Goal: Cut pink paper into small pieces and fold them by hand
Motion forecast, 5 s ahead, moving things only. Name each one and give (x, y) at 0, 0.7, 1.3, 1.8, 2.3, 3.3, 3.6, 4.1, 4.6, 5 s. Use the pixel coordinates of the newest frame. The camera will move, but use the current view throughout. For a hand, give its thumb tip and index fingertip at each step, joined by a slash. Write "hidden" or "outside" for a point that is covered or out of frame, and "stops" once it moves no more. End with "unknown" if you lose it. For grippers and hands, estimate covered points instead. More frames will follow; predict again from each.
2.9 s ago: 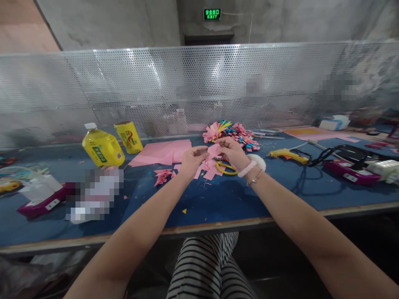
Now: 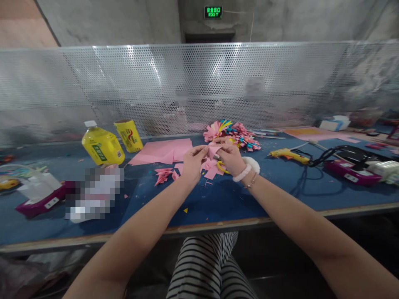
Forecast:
small folded pink paper: (214, 149) (215, 151) (214, 151) (213, 153) (213, 154) (207, 152) (207, 151) (207, 157) (196, 144) (192, 140)
scissors with yellow and red handles: (223, 167) (223, 167) (223, 167) (223, 167) (223, 167) (222, 164) (224, 164) (228, 161) (222, 158) (213, 155)
left hand: (208, 149)/(208, 148) (213, 152)/(212, 149) (211, 150)/(211, 150) (210, 153)/(209, 154) (215, 153)/(211, 157) (209, 152)/(204, 149) (208, 152)/(205, 149) (205, 151)/(207, 151) (197, 147)/(193, 142) (191, 141)/(191, 143)
right hand: (214, 150)/(209, 149) (217, 149)/(216, 142) (216, 150)/(214, 148) (214, 147)/(214, 147) (213, 149)/(214, 151) (218, 165)/(224, 163) (219, 167)/(228, 161) (223, 159)/(230, 163) (210, 153)/(214, 157) (205, 157)/(213, 165)

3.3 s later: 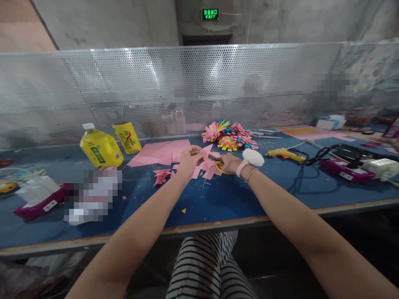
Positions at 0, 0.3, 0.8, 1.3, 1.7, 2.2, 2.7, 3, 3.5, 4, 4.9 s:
small folded pink paper: (205, 152) (205, 151) (205, 157) (194, 144) (190, 141) (184, 140) (184, 139) (184, 139) (195, 146) (198, 147) (205, 146)
scissors with yellow and red handles: (220, 164) (221, 164) (225, 161) (219, 159) (210, 156) (208, 157) (208, 156) (207, 157) (218, 148) (223, 148) (227, 143)
left hand: (207, 152)/(202, 150) (206, 152)/(202, 149) (203, 152)/(205, 152) (195, 148)/(191, 143) (189, 141)/(189, 144) (191, 141)/(187, 141) (187, 141)/(185, 142) (192, 141)/(189, 140) (203, 149)/(200, 147) (205, 151)/(202, 152) (163, 139)/(149, 131)
right hand: (217, 165)/(222, 163) (217, 167)/(227, 161) (221, 160)/(228, 163) (208, 154)/(211, 157) (203, 158)/(211, 165) (202, 160)/(209, 168) (201, 159)/(209, 168) (201, 160)/(209, 168) (204, 156)/(212, 152) (206, 152)/(210, 148) (211, 148)/(218, 144)

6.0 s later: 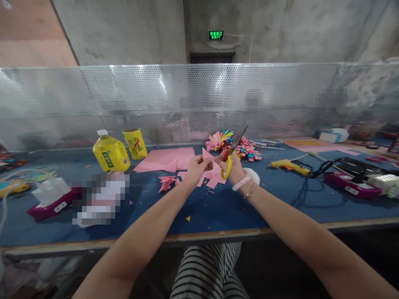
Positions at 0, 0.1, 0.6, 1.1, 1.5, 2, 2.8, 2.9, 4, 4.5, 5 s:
small folded pink paper: (208, 156) (207, 156) (207, 155) (192, 147) (189, 145) (192, 145) (192, 145) (192, 146) (191, 145) (194, 148) (196, 150)
scissors with yellow and red handles: (229, 155) (229, 155) (230, 155) (222, 158) (212, 165) stops
left hand: (212, 157)/(209, 161) (210, 155)/(207, 161) (211, 157)/(210, 162) (196, 148)/(197, 155) (191, 145)/(193, 155) (194, 148)/(195, 156) (194, 147)/(194, 156) (193, 147)/(193, 157) (191, 144)/(191, 154) (195, 148)/(195, 157) (196, 148)/(195, 159)
right hand: (214, 159)/(222, 156) (214, 159)/(221, 156) (214, 161)/(219, 159) (213, 162)/(219, 163) (206, 169)/(211, 176) (207, 166)/(213, 176) (207, 167)/(213, 176) (207, 167)/(214, 176) (206, 168)/(213, 179) (209, 165)/(213, 179) (208, 166)/(212, 179)

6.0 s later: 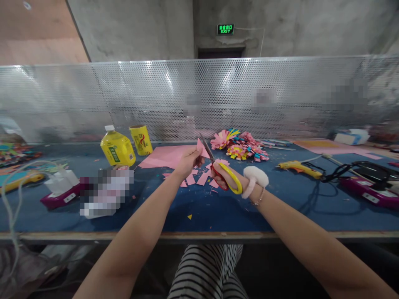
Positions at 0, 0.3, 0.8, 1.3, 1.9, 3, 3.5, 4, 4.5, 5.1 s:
small folded pink paper: (202, 149) (202, 148) (202, 148) (202, 148) (205, 151) (210, 159) (213, 165) (217, 165) (213, 165) (216, 161)
scissors with yellow and red handles: (216, 164) (215, 163) (215, 164) (214, 164) (216, 164) (227, 177) stops
left hand: (203, 148)/(202, 157) (202, 148)/(202, 158) (202, 147)/(202, 158) (202, 147)/(202, 157) (206, 150)/(203, 160) (212, 161)/(211, 165) (216, 165)/(216, 171) (208, 168)/(217, 166) (206, 167)/(216, 159) (212, 164)/(212, 163)
right hand: (213, 162)/(215, 176) (212, 163)/(215, 177) (212, 163)/(214, 178) (209, 165)/(215, 178) (213, 161)/(216, 177) (222, 169)/(224, 167) (218, 162)/(218, 164) (222, 162)/(221, 162) (216, 165)/(219, 164) (220, 159)/(222, 159)

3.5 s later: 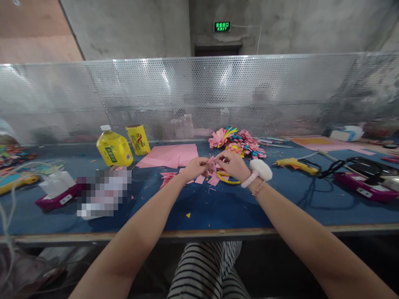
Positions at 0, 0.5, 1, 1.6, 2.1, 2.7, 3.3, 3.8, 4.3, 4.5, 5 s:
small folded pink paper: (211, 164) (214, 163) (211, 164) (214, 160) (214, 160) (212, 158) (198, 144) (194, 139) stops
scissors with yellow and red handles: (224, 176) (224, 176) (224, 176) (224, 176) (224, 176) (224, 176) (226, 169) (212, 161) stops
left hand: (214, 164)/(214, 170) (206, 167)/(215, 165) (204, 165)/(214, 157) (210, 162)/(210, 161) (209, 159)/(209, 162) (213, 167)/(210, 168) (204, 150)/(202, 154) (200, 146)/(198, 151) stops
right hand: (216, 160)/(216, 163) (220, 160)/(219, 160) (214, 163)/(217, 162) (218, 157)/(220, 157) (219, 155)/(222, 156) (221, 159)/(222, 156) (218, 167)/(226, 172) (209, 162)/(212, 171) stops

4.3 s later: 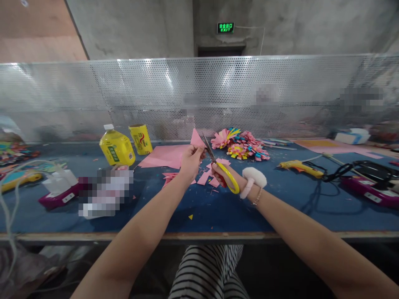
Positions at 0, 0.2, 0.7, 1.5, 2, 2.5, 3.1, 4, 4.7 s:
small folded pink paper: (197, 140) (197, 139) (197, 140) (196, 139) (197, 139) (198, 139) (197, 139) (197, 139) (211, 154)
scissors with yellow and red handles: (216, 162) (216, 163) (216, 163) (215, 161) (216, 162) (216, 162) (215, 164) (215, 162) (227, 175)
left hand: (204, 145)/(201, 151) (205, 145)/(202, 151) (204, 145)/(202, 152) (203, 145)/(201, 151) (204, 146)/(201, 152) (205, 145)/(203, 152) (204, 146)/(202, 152) (204, 146)/(201, 152) (207, 160)/(204, 164)
right hand: (211, 163)/(215, 174) (210, 163)/(215, 174) (210, 163)/(215, 175) (210, 164)/(216, 175) (212, 163)/(214, 175) (212, 162)/(215, 175) (211, 164)/(214, 175) (211, 163)/(217, 175) (223, 160)/(226, 160)

